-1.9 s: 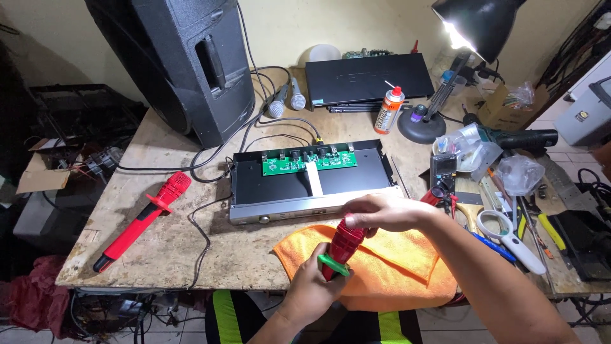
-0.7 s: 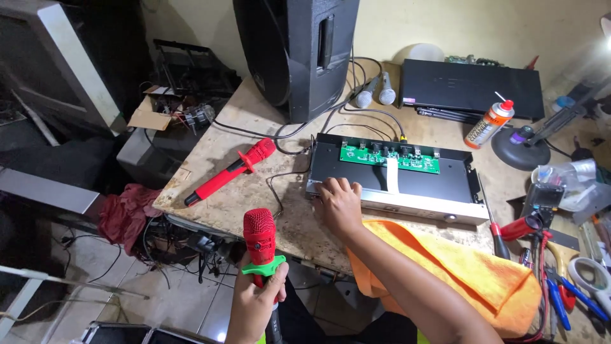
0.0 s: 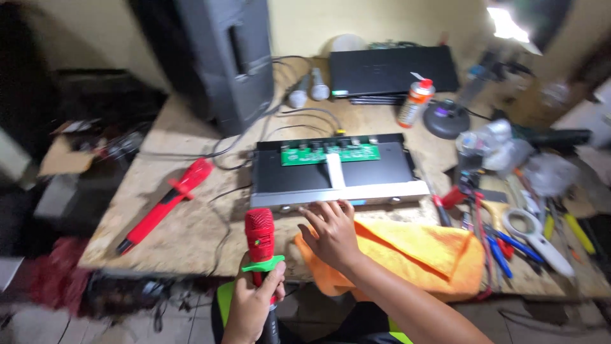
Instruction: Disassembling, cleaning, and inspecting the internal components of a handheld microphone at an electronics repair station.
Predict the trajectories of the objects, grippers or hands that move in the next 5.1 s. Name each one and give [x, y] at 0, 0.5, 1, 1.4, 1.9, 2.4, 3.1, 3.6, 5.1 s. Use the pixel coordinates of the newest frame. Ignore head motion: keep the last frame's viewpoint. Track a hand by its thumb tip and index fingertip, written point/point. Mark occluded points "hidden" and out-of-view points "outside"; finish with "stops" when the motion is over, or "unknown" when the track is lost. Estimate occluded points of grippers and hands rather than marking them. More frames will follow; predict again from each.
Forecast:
red microphone with green ring: [264, 275] [319, 243] [363, 214] [368, 212] [374, 217] [362, 217] [339, 210] [343, 208] [340, 216]
AA battery: hidden [469, 219] [476, 213] hidden hidden hidden [385, 238] [362, 235] [359, 250]
left hand: [284, 265]/[273, 263] [335, 237]/[328, 233] [363, 197]/[372, 203] [374, 202]/[375, 196] [383, 211]/[370, 178] [374, 205]/[371, 171] [345, 187]/[323, 176] [352, 193]/[322, 176] [342, 193]/[342, 204]
right hand: [300, 224]/[299, 210] [481, 226]/[478, 217] [466, 217]/[479, 231] [476, 222]/[473, 216] [372, 256]/[387, 249] [380, 256]/[389, 246] [378, 247]/[379, 233] [359, 249]/[365, 238] [444, 222]/[442, 213]

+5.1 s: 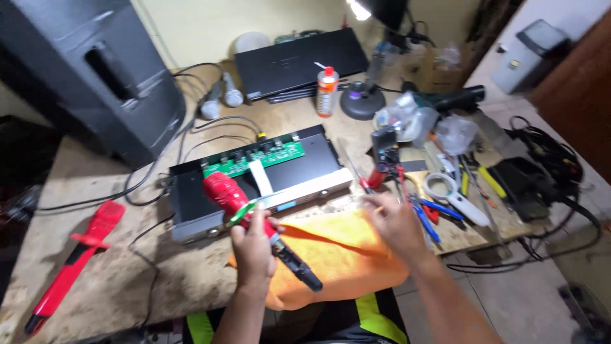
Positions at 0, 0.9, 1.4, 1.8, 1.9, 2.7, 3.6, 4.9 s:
red microphone with green ring: [262, 227] [261, 217] [253, 220] [252, 224] [250, 225] [243, 237] [261, 231] [211, 241]
red microphone battery sleeve: [376, 178] [376, 178] [376, 178] [376, 178] [376, 178] [376, 178] [378, 175] [329, 267]
AA battery: [287, 257] [290, 240] hidden hidden hidden hidden hidden hidden
AA battery: hidden [293, 232] [288, 247] [278, 245] [277, 243] [278, 251] [287, 262] [251, 251]
left hand: [259, 204]/[261, 215] [258, 196]/[234, 192] [251, 200]/[226, 197] [250, 204]/[223, 201] [247, 204]/[223, 202] [235, 216]/[216, 216] [256, 208]/[246, 202] [186, 223]/[174, 211]
right hand: [364, 207]/[362, 197] [305, 244]/[303, 240] [285, 262]/[299, 253] [280, 259]/[286, 250] [278, 259]/[285, 248] [288, 265]/[292, 260] [363, 178]/[390, 160] [318, 264]/[313, 240]

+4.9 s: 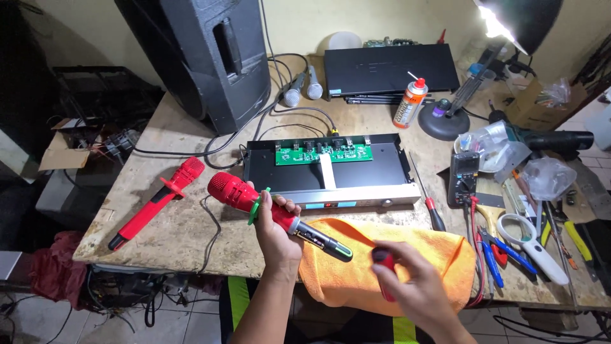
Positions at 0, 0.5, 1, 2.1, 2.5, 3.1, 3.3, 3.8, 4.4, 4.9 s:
red microphone with green ring: [279, 216] [285, 217] [305, 228] [326, 258] [330, 256] [323, 262] [315, 267] [312, 278] [346, 273] [363, 260]
red microphone battery sleeve: [386, 274] [362, 258] [335, 255] [339, 285] [343, 285] [336, 290] [331, 296] [323, 309] [350, 306] [367, 290]
left hand: [264, 194]/[252, 180] [267, 193]/[276, 197] [292, 208]/[283, 183] [319, 249]/[333, 211] [321, 235]/[328, 220] [305, 227]/[329, 227] [297, 236]/[319, 237] [293, 245]/[322, 243] [296, 237]/[299, 237] [278, 214]/[268, 215]
right hand: [374, 268]/[373, 244] [367, 275]/[375, 257] [362, 249]/[338, 253] [325, 304]/[333, 281] [344, 286]/[331, 275] [333, 288]/[331, 291] [330, 289]/[315, 290] [316, 282]/[310, 299] [334, 291]/[334, 290] [350, 272]/[349, 270]

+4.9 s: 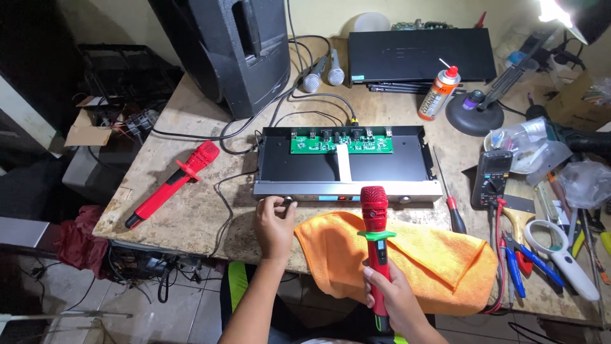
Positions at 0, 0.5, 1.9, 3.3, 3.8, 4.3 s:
red microphone with green ring: [378, 259] [375, 252] [371, 281] hidden hidden [383, 227]
large black speaker: [227, 43] [227, 43] [227, 43] [227, 43] [227, 43] outside
left hand: [292, 205]/[282, 205] [292, 205]/[282, 203] [292, 204]/[282, 204] [294, 202]/[283, 203] [267, 120]/[222, 103] [233, 41]/[184, 27]
right hand: [364, 270]/[363, 268] [358, 263]/[359, 259] [342, 322]/[363, 328] unknown

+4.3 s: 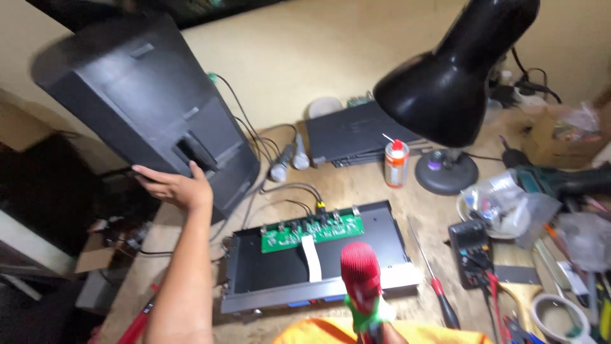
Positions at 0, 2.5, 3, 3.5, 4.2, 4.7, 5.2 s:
red microphone with green ring: [369, 320] hidden hidden [434, 304] [416, 283] [411, 310] outside
large black speaker: [158, 119] [122, 126] [117, 121] [119, 143] stops
left hand: [190, 163]/[136, 171] [143, 187]/[81, 178] [140, 189]/[84, 174] [192, 275]/[190, 271] [262, 316]/[254, 316] [262, 317]/[255, 318] [261, 322]/[253, 322]

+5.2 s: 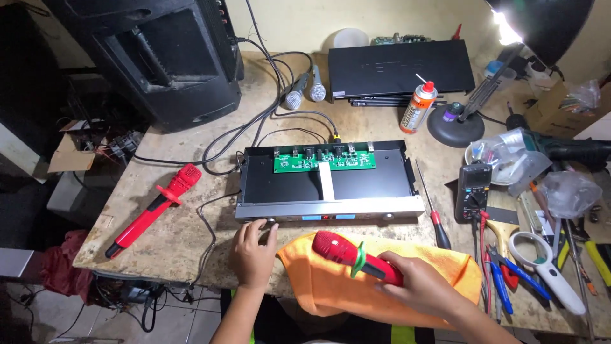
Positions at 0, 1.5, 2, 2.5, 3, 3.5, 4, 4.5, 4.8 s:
red microphone with green ring: [377, 269] [303, 241] [303, 241] [303, 241] [303, 241] [303, 241] [303, 241] [303, 241] [348, 272]
red microphone battery sleeve: [401, 280] hidden hidden hidden hidden hidden hidden [392, 270] [390, 275]
black audio cable with yellow plug: [336, 137] [334, 137] [332, 137] [323, 118] [310, 136] stops
left hand: [273, 226]/[265, 225] [260, 225]/[264, 235] [265, 222]/[255, 213] [265, 220]/[255, 212] [287, 155]/[285, 148] [298, 149]/[296, 152] [294, 146]/[295, 151] [236, 179]/[235, 175] [278, 236]/[265, 231]
right hand: [378, 287]/[377, 273] [336, 141]/[342, 135] [331, 144]/[331, 144] [320, 122]/[322, 121] [308, 136]/[313, 135] [308, 136]/[310, 143] [307, 139]/[313, 146] [356, 229]/[357, 214] [381, 292]/[373, 265]

